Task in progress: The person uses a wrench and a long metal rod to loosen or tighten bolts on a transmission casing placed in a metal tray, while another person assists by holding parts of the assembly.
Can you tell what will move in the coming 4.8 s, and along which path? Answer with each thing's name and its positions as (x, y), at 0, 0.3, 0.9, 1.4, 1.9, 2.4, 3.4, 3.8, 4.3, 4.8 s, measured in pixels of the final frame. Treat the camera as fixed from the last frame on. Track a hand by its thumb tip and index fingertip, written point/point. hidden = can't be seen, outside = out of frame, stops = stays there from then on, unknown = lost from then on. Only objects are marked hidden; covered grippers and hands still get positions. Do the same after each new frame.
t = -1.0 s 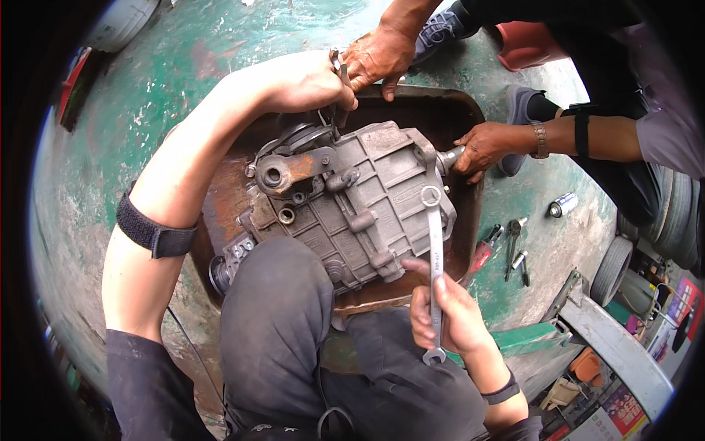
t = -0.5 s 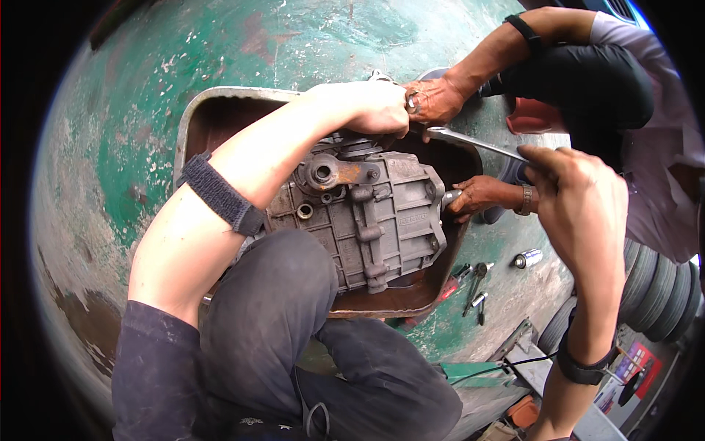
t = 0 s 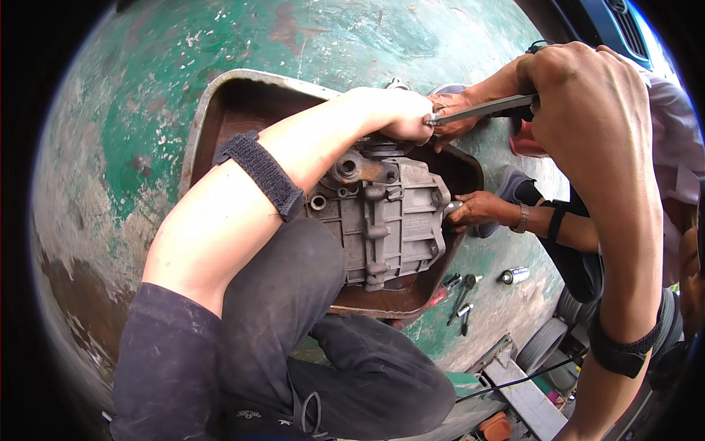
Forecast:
long silver combination wrench: (518, 101) (531, 108) (491, 194) (525, 107) (504, 97) (500, 74) (472, 74) (479, 86) (482, 94) (491, 90)
second steel open-ended wrench: (425, 121) (432, 117) (431, 117) (431, 119) (431, 117) (431, 118) (421, 120) (425, 129) (410, 134) (409, 134)
left hand: (424, 135)/(414, 131) (424, 138)/(418, 142) (419, 140)/(410, 134) (419, 148)/(413, 148) (418, 147)/(423, 142) (413, 141)/(407, 142) (412, 149)/(402, 137) (412, 153)/(408, 137) (416, 153)/(399, 139) (416, 156)/(394, 138)
right hand: (566, 87)/(562, 81) (556, 96)/(562, 100) (517, 225)/(512, 196) (563, 121)/(561, 109) (532, 73)/(532, 70) (533, 65)/(541, 47) (498, 67)/(508, 47) (524, 76)/(528, 73) (522, 49)/(516, 43) unknown

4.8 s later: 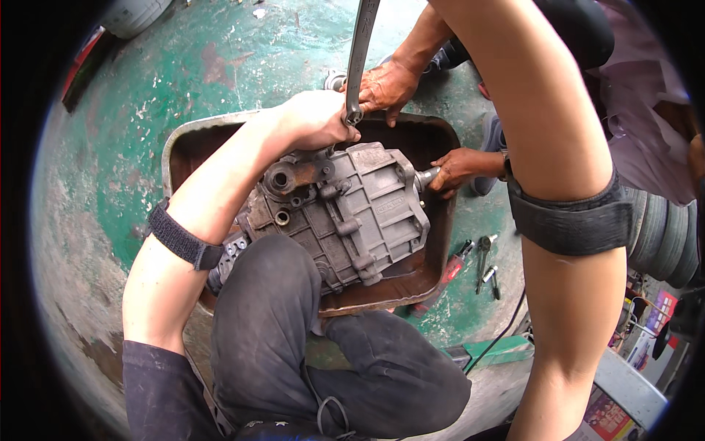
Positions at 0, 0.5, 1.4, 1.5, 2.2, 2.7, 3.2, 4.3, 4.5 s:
long silver combination wrench: (365, 44) (373, 35) (372, 41) (374, 41) (453, 165) (474, 231) (481, 209) (528, 138) (532, 132)
second steel open-ended wrench: (346, 121) (347, 117) (338, 124) (338, 125) (352, 146) (358, 168) (370, 154) (410, 104) (400, 80)
left hand: (360, 140)/(335, 130) (354, 118)/(334, 119) (363, 111)/(320, 118) (363, 113)/(319, 120) (347, 149)/(339, 134) (349, 172)/(350, 152) (358, 158)/(366, 151) (386, 105)/(384, 97) (373, 99)/(372, 75)

